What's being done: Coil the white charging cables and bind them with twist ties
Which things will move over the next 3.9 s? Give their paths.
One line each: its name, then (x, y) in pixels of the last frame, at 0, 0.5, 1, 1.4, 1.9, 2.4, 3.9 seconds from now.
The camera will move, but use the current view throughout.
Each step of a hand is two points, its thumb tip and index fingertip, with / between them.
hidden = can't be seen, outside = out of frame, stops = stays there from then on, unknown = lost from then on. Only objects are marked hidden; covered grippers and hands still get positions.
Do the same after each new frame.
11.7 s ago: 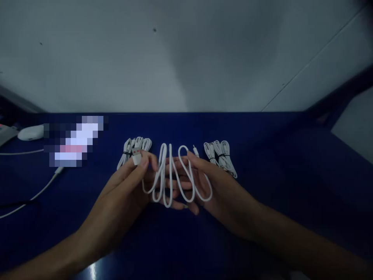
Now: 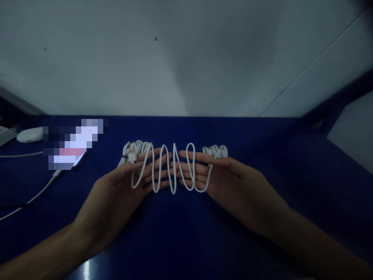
white charging cable: (173, 168) (173, 168) (170, 177) (168, 185) (168, 203) (168, 209) (173, 197)
right hand: (206, 153)/(179, 153) (206, 153)/(177, 153) (199, 160)/(164, 161) (182, 186)/(166, 169) (173, 203)/(176, 168) (170, 208)/(171, 197) (169, 174)/(174, 190)

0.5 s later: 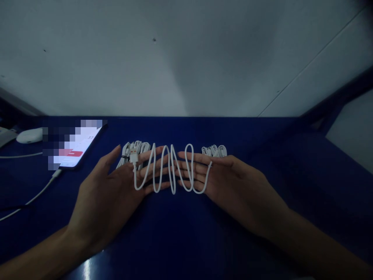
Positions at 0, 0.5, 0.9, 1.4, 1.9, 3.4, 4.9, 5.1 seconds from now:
white charging cable: (173, 169) (170, 178) (168, 186) (168, 203) (168, 210) (172, 197) (172, 202) (171, 203)
right hand: (206, 153)/(176, 153) (198, 161)/(163, 161) (182, 187)/(166, 169) (173, 203)/(176, 169) (169, 208)/(171, 197) (169, 175)/(174, 190) (167, 177)/(180, 198) (168, 172)/(188, 204)

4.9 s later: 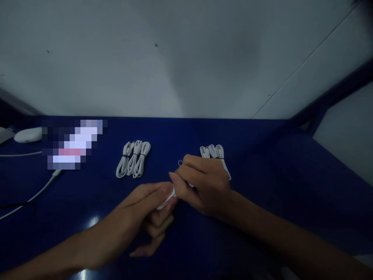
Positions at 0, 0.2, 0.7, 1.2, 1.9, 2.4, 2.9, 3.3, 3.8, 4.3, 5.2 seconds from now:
white charging cable: (175, 192) (175, 193) (175, 194) (176, 204) (174, 195) (175, 189) (174, 196) (174, 193) (175, 196) (175, 201) (173, 190)
left hand: (175, 183)/(165, 214) (176, 185)/(179, 214) (176, 188)/(164, 217) (182, 194)/(160, 223) (173, 186)/(156, 221) (172, 191)/(167, 216) (177, 187)/(161, 219) (175, 185)/(171, 215) (180, 190)/(170, 217) (179, 189)/(178, 232) (175, 196)/(175, 213)
right hand: (172, 170)/(182, 190) (172, 166)/(190, 194) (169, 172)/(187, 194) (171, 184)/(182, 196) (165, 176)/(179, 190) (168, 171)/(183, 193) (172, 173)/(181, 191) (167, 172)/(185, 191) (165, 176)/(186, 193) (166, 175)/(184, 194) (169, 172)/(188, 191)

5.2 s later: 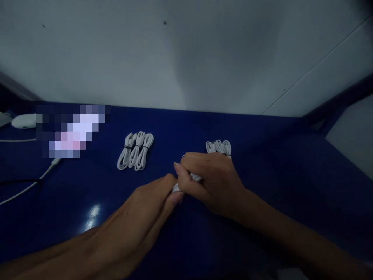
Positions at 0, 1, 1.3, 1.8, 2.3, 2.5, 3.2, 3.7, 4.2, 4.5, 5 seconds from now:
white charging cable: (180, 185) (167, 161) (169, 162) (159, 157) (161, 157) stops
white twist tie: (188, 158) (188, 158) (186, 158) (183, 166) (175, 153) (166, 155) (167, 158) (167, 158) (169, 162) (168, 160) (165, 161)
left hand: (183, 191)/(182, 210) (168, 167)/(158, 190) (169, 162)/(155, 191) (162, 156)/(154, 181) (164, 157)/(158, 181) (166, 158)/(161, 183) (162, 156)/(157, 182) (159, 159)/(160, 183) (165, 163)/(159, 186) (165, 162)/(158, 185) (162, 160)/(157, 186)
right hand: (176, 165)/(199, 187) (192, 152)/(190, 152) (187, 159)/(187, 158) (177, 163)/(179, 162) (176, 157)/(178, 156) (170, 162)/(174, 159) (167, 168)/(171, 162) (168, 165)/(170, 163) (176, 168)/(173, 167) (172, 168)/(177, 161) (179, 166)/(178, 169)

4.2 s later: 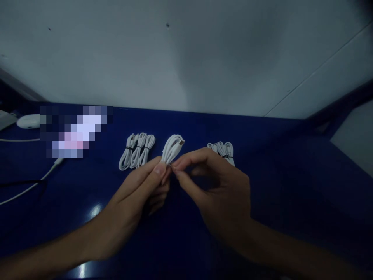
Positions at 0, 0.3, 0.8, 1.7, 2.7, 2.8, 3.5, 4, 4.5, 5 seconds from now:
white charging cable: (167, 159) (166, 159) (164, 159) (166, 161) (169, 171) (169, 172) (177, 163) (172, 169) (167, 167) (173, 167)
white twist tie: (171, 166) (170, 164) (168, 166) (170, 165) (164, 168) (164, 169) (190, 169) (180, 172) (172, 174) (178, 175)
left hand: (166, 166)/(160, 189) (167, 165)/(160, 188) (164, 163)/(159, 190) (165, 161)/(153, 191) (169, 169)/(144, 203) (169, 170)/(142, 204) (172, 165)/(180, 160) (170, 167)/(180, 162) (167, 163)/(178, 171) (173, 166)/(177, 181)
right hand: (177, 171)/(175, 171) (173, 172)/(179, 165) (181, 169)/(179, 174) (181, 172)/(173, 179) (168, 180)/(171, 132) (168, 184)/(166, 144) (169, 172)/(170, 153) (165, 178)/(165, 158) (172, 163)/(173, 151) (175, 163)/(178, 155)

